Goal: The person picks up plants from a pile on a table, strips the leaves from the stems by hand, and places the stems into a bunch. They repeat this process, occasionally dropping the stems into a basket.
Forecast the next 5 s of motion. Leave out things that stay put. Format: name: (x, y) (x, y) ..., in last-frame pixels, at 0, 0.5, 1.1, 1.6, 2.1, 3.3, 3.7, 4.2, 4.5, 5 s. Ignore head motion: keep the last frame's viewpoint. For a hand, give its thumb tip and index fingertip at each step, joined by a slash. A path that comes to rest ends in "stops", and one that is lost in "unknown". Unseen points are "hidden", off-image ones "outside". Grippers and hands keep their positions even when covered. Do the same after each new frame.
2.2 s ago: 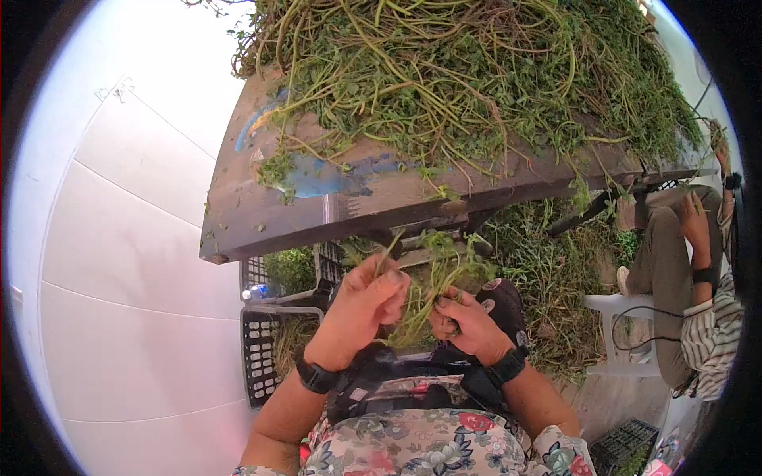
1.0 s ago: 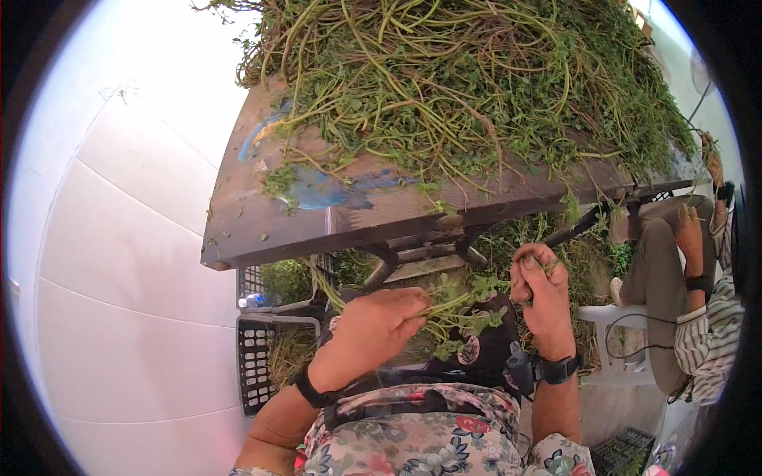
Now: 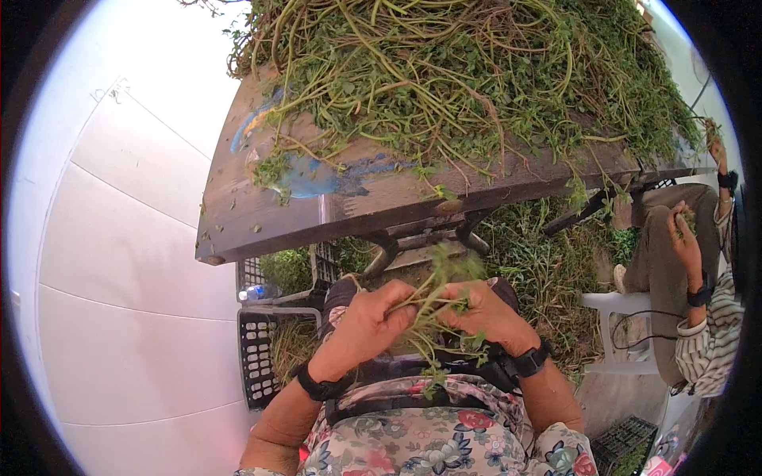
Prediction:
bunch of green plant stems: (419, 305) (420, 305) (420, 301) (415, 301) (409, 293) (426, 286) (422, 291) (440, 287) (433, 273) (455, 289)
handful of green leaves: (461, 305) (489, 294) (525, 280) (503, 262) (480, 296) (468, 303) (462, 309) (493, 282) (522, 288) (505, 300)
left hand: (413, 311)/(413, 300) (418, 311)/(412, 308) (416, 304)/(400, 308) (421, 311)/(408, 308) (418, 306)/(404, 305) (432, 298)/(419, 289) (426, 303)/(416, 294) (432, 297)/(426, 287) (436, 283)/(430, 271) (453, 300)/(446, 288)
right hand: (434, 317)/(428, 308) (431, 314)/(428, 295) (488, 279)/(482, 268) (478, 259)/(477, 248) (460, 288)/(456, 272) (445, 304)/(433, 283) (451, 297)/(441, 283) (478, 275)/(473, 266) (495, 285)/(487, 276) (491, 294)/(490, 289)

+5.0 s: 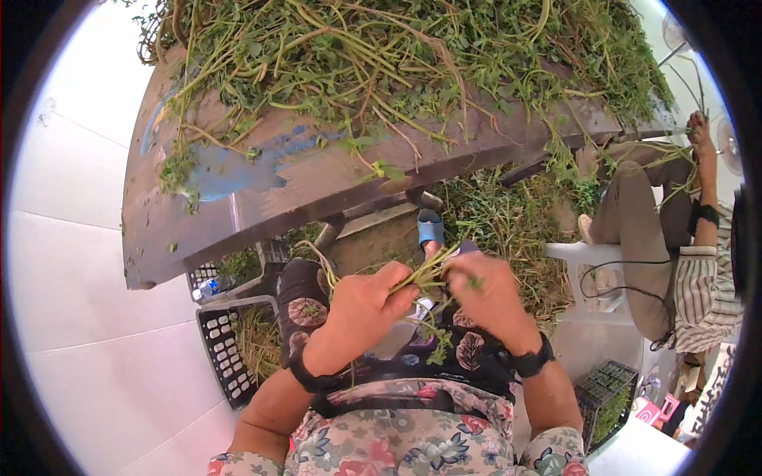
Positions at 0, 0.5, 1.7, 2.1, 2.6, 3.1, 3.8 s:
bunch of green plant stems: (413, 277) (375, 280) (334, 331) (326, 337) (312, 326) (303, 325) (271, 351)
handful of green leaves: (473, 283) (477, 284) (418, 350) (400, 364) (391, 361) (444, 294) (424, 272)
left hand: (412, 291)/(402, 280) (383, 286)/(373, 275) (345, 339)/(329, 333) (335, 348)/(320, 341) (318, 333)/(308, 325) (312, 334)/(305, 325) (282, 351)/(277, 346)
right hand: (456, 277)/(454, 270) (451, 274)/(441, 270) (391, 356)/(384, 344) (382, 362)/(376, 353) (368, 368)/(360, 353) (445, 256)/(433, 256) (429, 242)/(421, 248)

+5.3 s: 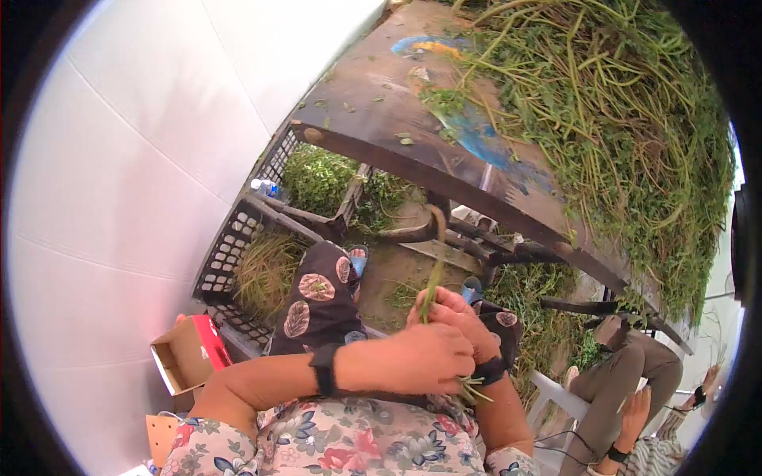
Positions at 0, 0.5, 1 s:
left hand: (453, 383)/(458, 370) (406, 295)/(416, 280) (410, 300)/(406, 295)
right hand: (428, 305)/(416, 302) (437, 322)/(431, 309) (436, 307)/(431, 295)

